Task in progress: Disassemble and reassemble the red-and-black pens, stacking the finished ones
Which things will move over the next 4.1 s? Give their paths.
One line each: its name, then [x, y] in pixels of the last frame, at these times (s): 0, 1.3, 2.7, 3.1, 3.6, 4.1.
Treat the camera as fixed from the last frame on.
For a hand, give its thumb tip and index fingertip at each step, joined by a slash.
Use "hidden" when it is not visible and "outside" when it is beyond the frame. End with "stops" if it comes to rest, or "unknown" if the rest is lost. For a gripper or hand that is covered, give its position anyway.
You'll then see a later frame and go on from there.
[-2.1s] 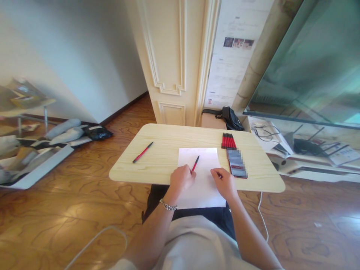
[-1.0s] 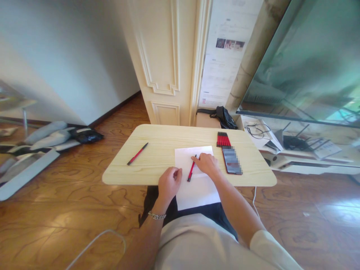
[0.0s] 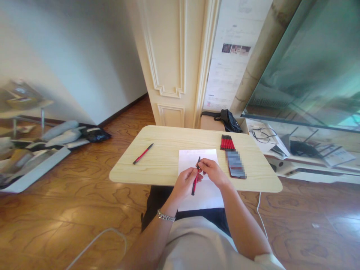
red-and-black pen: [196, 178] [200, 183] [199, 182] [197, 184] [191, 186] [193, 184]
thin pen ink refill: hidden hidden hidden [200, 169] [193, 166] [194, 170]
right hand: [200, 164]/[197, 168] [206, 162]/[201, 162] [202, 165]/[200, 164] [205, 158]/[202, 156] [195, 160]/[197, 159] [197, 164]/[195, 166]

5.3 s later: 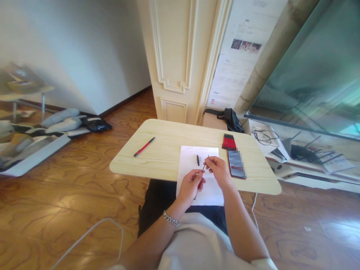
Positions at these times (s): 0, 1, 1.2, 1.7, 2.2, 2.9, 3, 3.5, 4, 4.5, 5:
red-and-black pen: [199, 184] [199, 180] [199, 179] [200, 183] [199, 179] [214, 161] [214, 160] [213, 162] [213, 163] [213, 160] [202, 168]
left hand: [203, 173]/[205, 173] [203, 169]/[199, 169] [204, 168]/[199, 170] [203, 170]/[201, 170] [201, 168]/[203, 168] [204, 167]/[202, 164] [203, 168]/[201, 166] [198, 170]/[197, 168] [192, 170]/[193, 169] [195, 169]/[193, 166] [204, 171]/[204, 163]
right hand: [207, 160]/[205, 163] [206, 166]/[199, 167] [206, 166]/[198, 168] [208, 162]/[205, 161] [210, 158]/[208, 159] [214, 162]/[214, 161] [214, 161]/[214, 160] [217, 161]/[215, 161] [220, 164]/[216, 163] [211, 156]/[213, 159] [203, 166]/[201, 164]

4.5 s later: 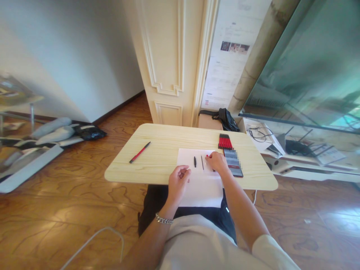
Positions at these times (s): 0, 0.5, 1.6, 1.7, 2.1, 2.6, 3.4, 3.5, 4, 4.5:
red-and-black pen: [209, 161] [198, 170] [195, 172] [196, 172] [196, 173] [196, 173] [197, 174] [196, 174] [196, 174] [193, 173]
thin pen ink refill: [202, 163] [202, 163] [202, 163] [202, 163] [202, 163] [201, 163] [204, 157] [204, 157] [199, 164] [193, 164]
left hand: [191, 171]/[190, 169] [200, 173]/[200, 165] [199, 174]/[199, 170] [199, 175]/[200, 170] [199, 175]/[200, 171] [198, 175]/[199, 173] [199, 176]/[199, 174] [199, 176]/[199, 174] [199, 176]/[200, 173] [196, 176]/[195, 174]
right hand: [207, 157]/[210, 160] [199, 167]/[197, 166] [205, 162]/[202, 160] [205, 162]/[202, 160] [202, 165]/[200, 164] [202, 160]/[203, 161] [209, 153]/[209, 153] [209, 154]/[209, 153] [201, 165]/[201, 167] [200, 160]/[200, 159]

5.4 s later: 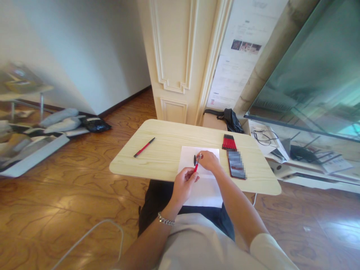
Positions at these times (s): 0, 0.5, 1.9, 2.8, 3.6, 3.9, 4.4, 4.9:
black pen tip section: [195, 160] [195, 160] [195, 160] [201, 151] [206, 148] [202, 155] [203, 160] [206, 162]
left hand: [197, 173]/[197, 171] [197, 173]/[196, 170] [200, 175]/[200, 172] [196, 174]/[195, 171] [199, 175]/[198, 173] [199, 174]/[198, 172] [201, 176]/[202, 178] [202, 176]/[201, 173]
right hand: [198, 159]/[197, 157] [197, 159]/[199, 157] [207, 153]/[204, 153] [201, 148]/[200, 151] [208, 146]/[207, 145] [202, 153]/[202, 152] [206, 160]/[203, 161] [205, 162]/[204, 166]

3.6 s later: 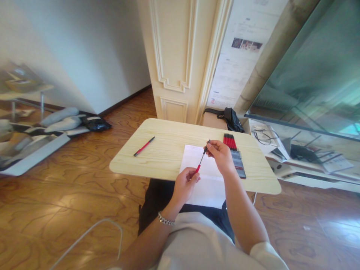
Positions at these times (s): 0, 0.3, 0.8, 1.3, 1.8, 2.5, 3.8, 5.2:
red-and-black pen: [197, 170] [196, 170] [200, 174] [200, 171] [200, 176] [201, 177] [199, 169] [228, 165]
black pen tip section: [206, 147] [202, 154] [204, 159] [206, 161] [204, 161] [204, 164] [195, 158] [220, 172]
left hand: [199, 174]/[199, 172] [199, 173]/[198, 171] [201, 175]/[202, 177] [202, 175]/[201, 172] [203, 176]/[203, 176] [204, 176]/[204, 178] [203, 172]/[202, 170] [199, 170]/[200, 167]
right hand: [208, 145]/[207, 144] [203, 152]/[202, 151] [206, 159]/[203, 160] [205, 161]/[204, 166] [206, 161]/[204, 160] [205, 162]/[204, 161] [207, 167]/[204, 162] [241, 153]/[233, 158]

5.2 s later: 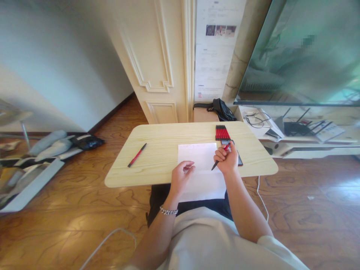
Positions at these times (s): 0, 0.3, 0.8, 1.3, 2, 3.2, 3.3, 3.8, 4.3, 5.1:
red-and-black pen: [222, 156] [223, 154] [222, 146] [212, 146] [213, 146] [229, 147] [228, 148] [214, 160] [238, 131] [228, 132]
black pen tip section: [215, 165] [216, 164] [212, 150] [203, 148] [205, 148] [219, 154] [217, 153] [207, 150] [235, 124] [225, 127]
left hand: [194, 168]/[194, 164] [201, 156]/[203, 153] [201, 161]/[201, 153] [202, 161]/[201, 153] [202, 161]/[201, 154] [211, 162]/[211, 158] [219, 167]/[219, 162] [213, 155]/[215, 154] [215, 160]/[215, 155] [206, 163]/[207, 159]
right hand: [231, 142]/[225, 148] [233, 140]/[227, 147] [231, 134]/[221, 142] [206, 145]/[206, 148] [208, 146]/[207, 151] [245, 135]/[239, 135] [245, 136]/[242, 136] [220, 167]/[219, 165] [238, 133]/[239, 135] [229, 134]/[231, 135]

